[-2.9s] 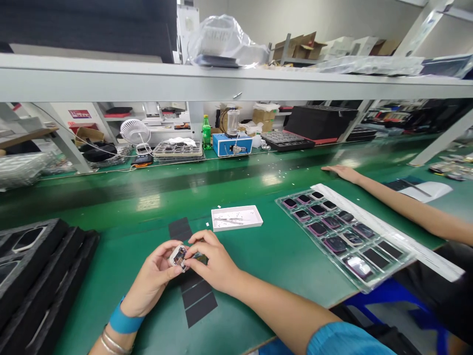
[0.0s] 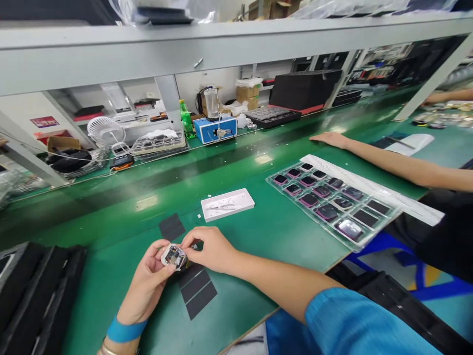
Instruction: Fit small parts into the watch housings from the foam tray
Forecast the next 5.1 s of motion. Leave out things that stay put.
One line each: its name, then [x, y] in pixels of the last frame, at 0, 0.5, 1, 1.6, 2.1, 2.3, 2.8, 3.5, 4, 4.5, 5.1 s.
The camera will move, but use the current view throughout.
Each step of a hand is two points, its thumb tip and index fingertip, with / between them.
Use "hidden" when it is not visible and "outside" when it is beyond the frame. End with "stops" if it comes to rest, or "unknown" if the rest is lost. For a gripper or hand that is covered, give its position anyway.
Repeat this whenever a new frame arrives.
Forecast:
silver watch housing with attached battery: [174, 258] [171, 255] [172, 255] [169, 258] [170, 261] [182, 269] [182, 269] [179, 264] stops
left hand: [176, 262]/[168, 244] [176, 258]/[166, 242] [175, 260]/[165, 242] [168, 261]/[163, 242] [169, 262]/[170, 240] [183, 268]/[188, 251] [187, 257]/[190, 251] [181, 255]/[184, 246] [180, 254]/[182, 246] [184, 256]/[187, 248] [186, 257]/[190, 250]
right hand: [186, 250]/[183, 252] [182, 253]/[179, 253] [188, 246]/[184, 248] [188, 271]/[175, 247] [193, 265]/[186, 255] [184, 263]/[180, 259] [181, 251]/[177, 245] [201, 260]/[198, 262] [197, 258]/[199, 263] [184, 266]/[188, 262] [187, 267]/[184, 265]

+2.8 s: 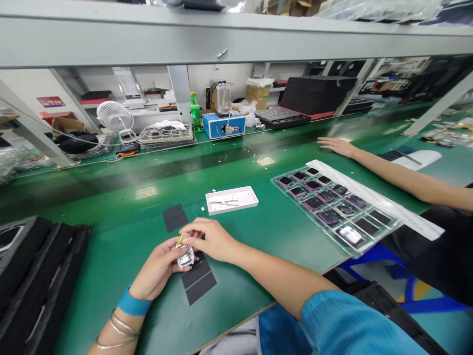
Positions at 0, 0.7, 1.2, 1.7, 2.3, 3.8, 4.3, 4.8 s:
silver watch housing with attached battery: [186, 256] [182, 252] [181, 251] [181, 252] [181, 254] [181, 245] [151, 303] hidden
left hand: [190, 245]/[193, 240] [185, 243]/[187, 235] [184, 242]/[185, 234] [188, 244]/[191, 237] [190, 245]/[194, 240] [183, 248]/[189, 230] [146, 319]/[158, 265] unknown
right hand: [185, 239]/[181, 233] [202, 250]/[200, 252] [200, 247]/[201, 252] [188, 253]/[192, 250] [190, 255]/[188, 252] [178, 251]/[176, 228] [176, 261]/[169, 239] unknown

